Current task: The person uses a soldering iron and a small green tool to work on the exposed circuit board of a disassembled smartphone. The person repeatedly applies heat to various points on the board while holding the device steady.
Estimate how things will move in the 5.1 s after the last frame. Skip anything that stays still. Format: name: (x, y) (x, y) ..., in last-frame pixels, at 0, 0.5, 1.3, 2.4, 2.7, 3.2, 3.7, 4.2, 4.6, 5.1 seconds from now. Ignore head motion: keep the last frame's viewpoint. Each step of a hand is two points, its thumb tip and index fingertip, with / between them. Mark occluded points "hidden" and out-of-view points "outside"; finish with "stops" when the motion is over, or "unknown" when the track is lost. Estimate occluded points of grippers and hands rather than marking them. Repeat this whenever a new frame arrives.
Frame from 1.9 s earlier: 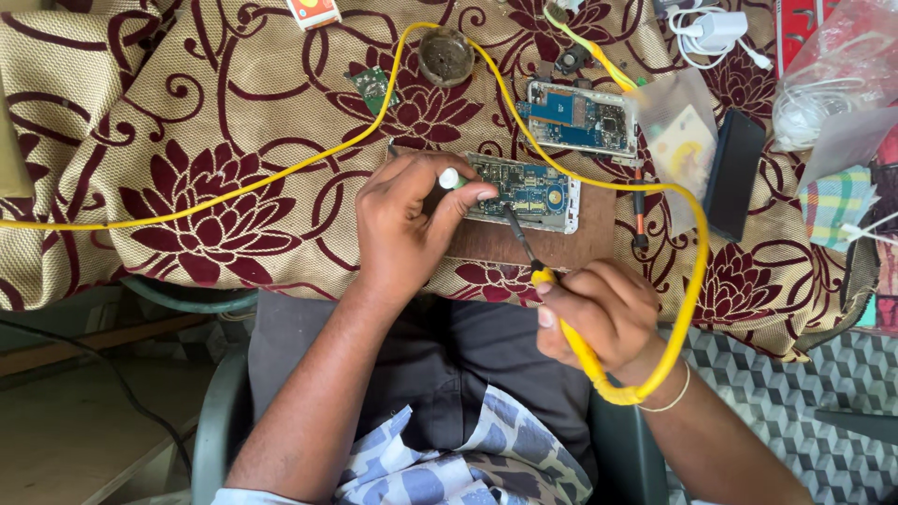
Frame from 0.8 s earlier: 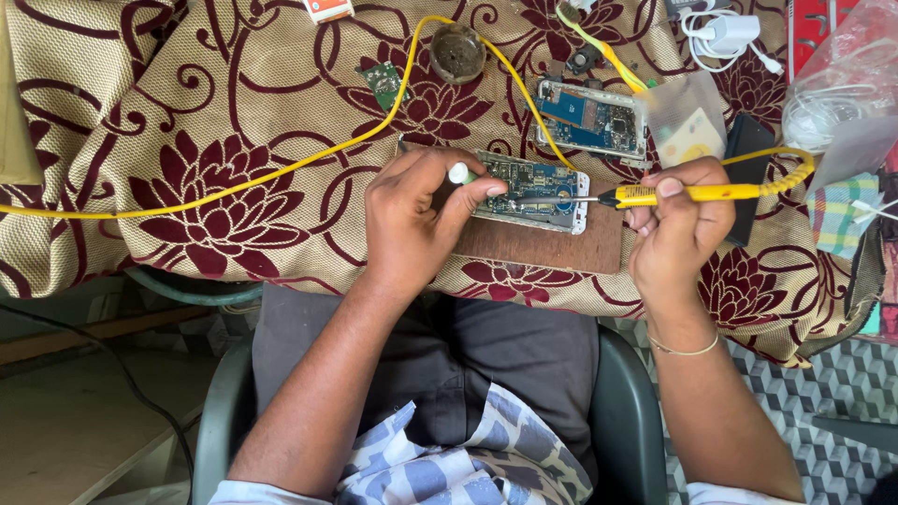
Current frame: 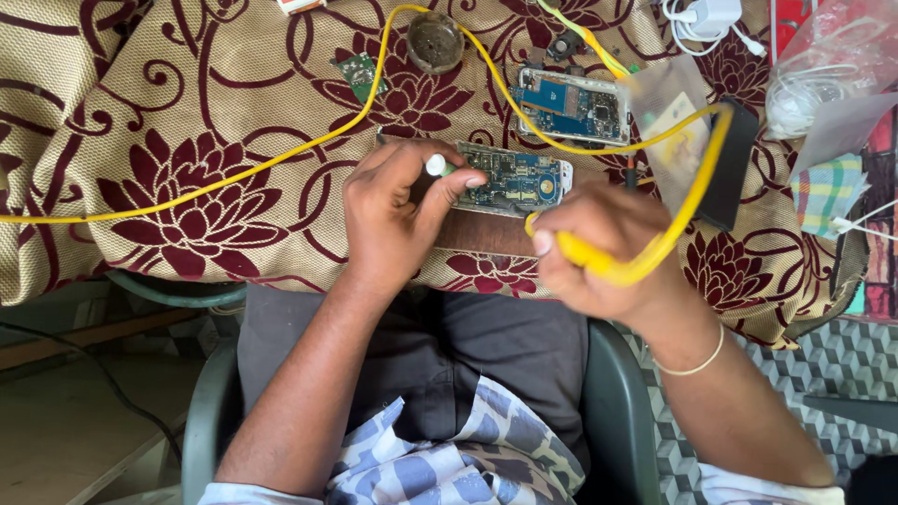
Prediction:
yellow soldering iron: (568, 245) (556, 301) (642, 184) (642, 165) (637, 159) (637, 161) (645, 171) (640, 163) stops
right hand: (537, 233)/(553, 229) (543, 286)/(548, 280) (659, 167)/(654, 179) (659, 146)/(654, 163) (654, 139)/(650, 151) (660, 140)/(656, 149) (667, 152)/(661, 164) (658, 143)/(654, 151) (654, 145)/(648, 157) (656, 138)/(652, 147)

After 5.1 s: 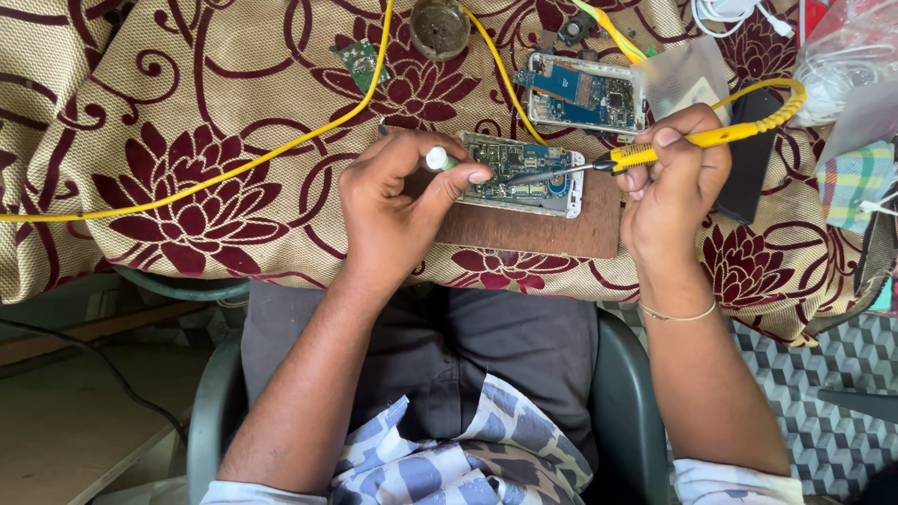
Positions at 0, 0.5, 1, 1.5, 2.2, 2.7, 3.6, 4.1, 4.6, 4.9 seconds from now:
yellow soldering iron: (648, 153) (649, 149) (647, 148) (646, 149) (661, 141) (660, 138) (694, 169) (671, 166) (661, 173) (657, 174)
right hand: (670, 131)/(665, 140) (669, 129)/(662, 140) (666, 128)/(660, 139) (665, 127)/(660, 138) (682, 118)/(673, 127) (687, 107)/(681, 118) (725, 153)/(716, 160) (693, 145)/(684, 160) (683, 152)/(677, 162) (678, 154)/(671, 162)

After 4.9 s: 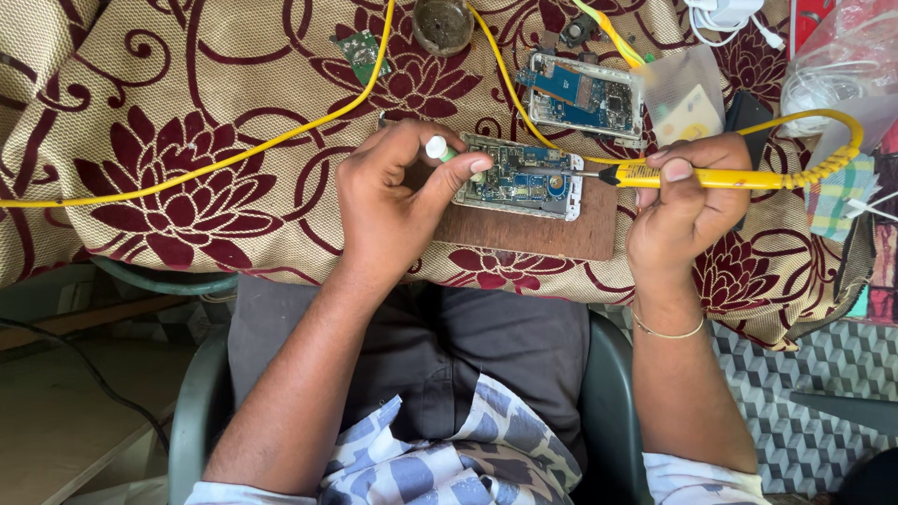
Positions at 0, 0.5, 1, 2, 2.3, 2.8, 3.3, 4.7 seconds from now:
yellow soldering iron: (662, 177) (641, 214) (692, 163) (654, 161) (662, 159) (652, 156) (655, 152) (663, 177)
right hand: (686, 157)/(676, 165) (628, 208)/(640, 197) (730, 142)/(717, 155) (672, 136)/(668, 147) (682, 135)/(678, 147) (670, 131)/(666, 143) (673, 129)/(667, 138) (681, 151)/(678, 165)

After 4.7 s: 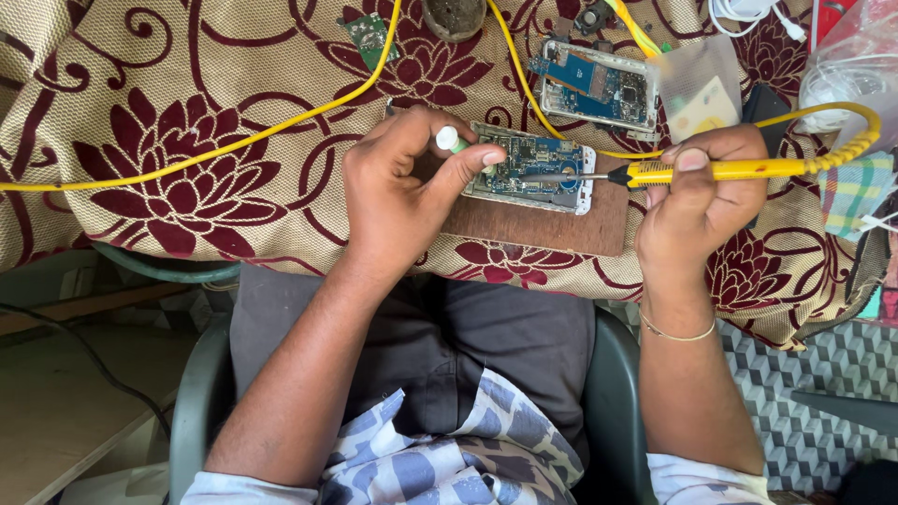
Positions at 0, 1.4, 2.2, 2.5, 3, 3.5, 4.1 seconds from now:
yellow soldering iron: (676, 173) (657, 193) (659, 194) (662, 198) (662, 202) (659, 200) (672, 144)
small green tool with white cap: (462, 146) (460, 146) (461, 147) (460, 148) (460, 148) (458, 153) (473, 168)
left hand: (498, 150)/(461, 149) (496, 149)/(457, 147) (498, 153)/(461, 148) (495, 152)/(460, 149) (497, 153)/(458, 150) (494, 156)/(455, 154) (503, 170)/(482, 158)
right hand: (696, 147)/(691, 161) (670, 176)/(669, 181) (674, 175)/(669, 187) (679, 180)/(675, 187) (677, 190)/(674, 191) (679, 182)/(674, 189) (665, 125)/(652, 148)

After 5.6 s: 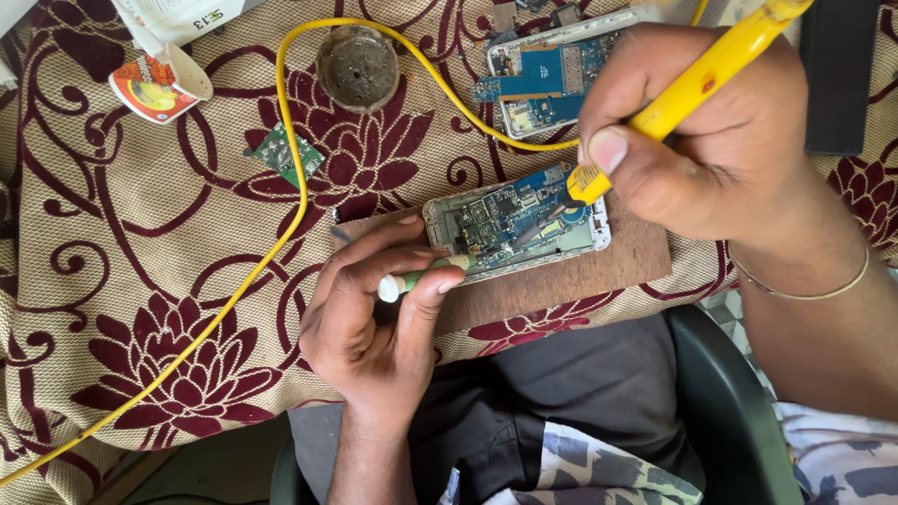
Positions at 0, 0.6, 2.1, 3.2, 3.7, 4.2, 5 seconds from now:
yellow soldering iron: (638, 137) (619, 156) (625, 162) (626, 165) (628, 165) (643, 166) (639, 172)
right hand: (593, 141)/(601, 146) (576, 164)/(587, 166) (581, 166)/(596, 159) (584, 163)/(598, 158) (593, 157)/(604, 156) (606, 158)/(620, 157) (604, 165)/(616, 164)

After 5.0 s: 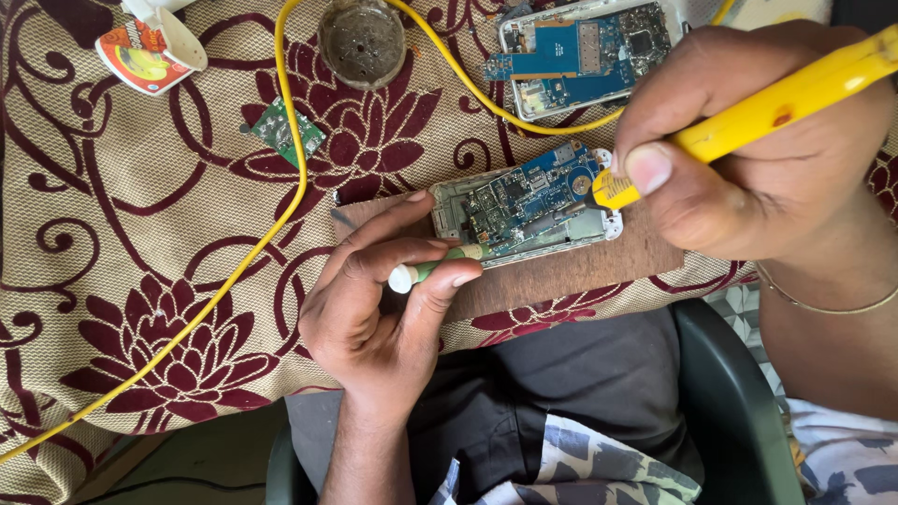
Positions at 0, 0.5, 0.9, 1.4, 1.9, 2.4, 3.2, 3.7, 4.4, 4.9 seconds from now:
yellow soldering iron: (671, 154) (669, 162) (672, 170) (678, 163) (695, 141) (694, 120) (704, 100) (720, 165) (724, 160) (730, 150)
small green tool with white cap: (432, 267) (429, 267) (430, 267) (430, 265) (430, 267) (435, 270) (440, 281) (439, 295) (501, 329) (433, 296)
blue smartphone circuit board: (530, 194) (530, 194) (530, 194) (530, 194) (530, 194) (530, 194) (530, 194) (530, 194) (545, 210) (557, 213)
left hand: (475, 262)/(434, 244) (474, 262)/(432, 244) (474, 264)/(432, 246) (474, 264)/(432, 246) (474, 265)/(432, 250) (478, 270)/(430, 255) (484, 282)/(427, 271) (473, 273)/(433, 298) (534, 318)/(482, 329) (454, 287)/(424, 293)
right hand: (633, 146)/(644, 145) (627, 151)/(640, 154) (632, 162)/(643, 160) (643, 157)/(654, 153) (692, 112)/(687, 130) (713, 79)/(701, 99) (725, 56)/(713, 74) (740, 129)/(729, 155) (733, 126)/(733, 139) (741, 114)/(740, 128)

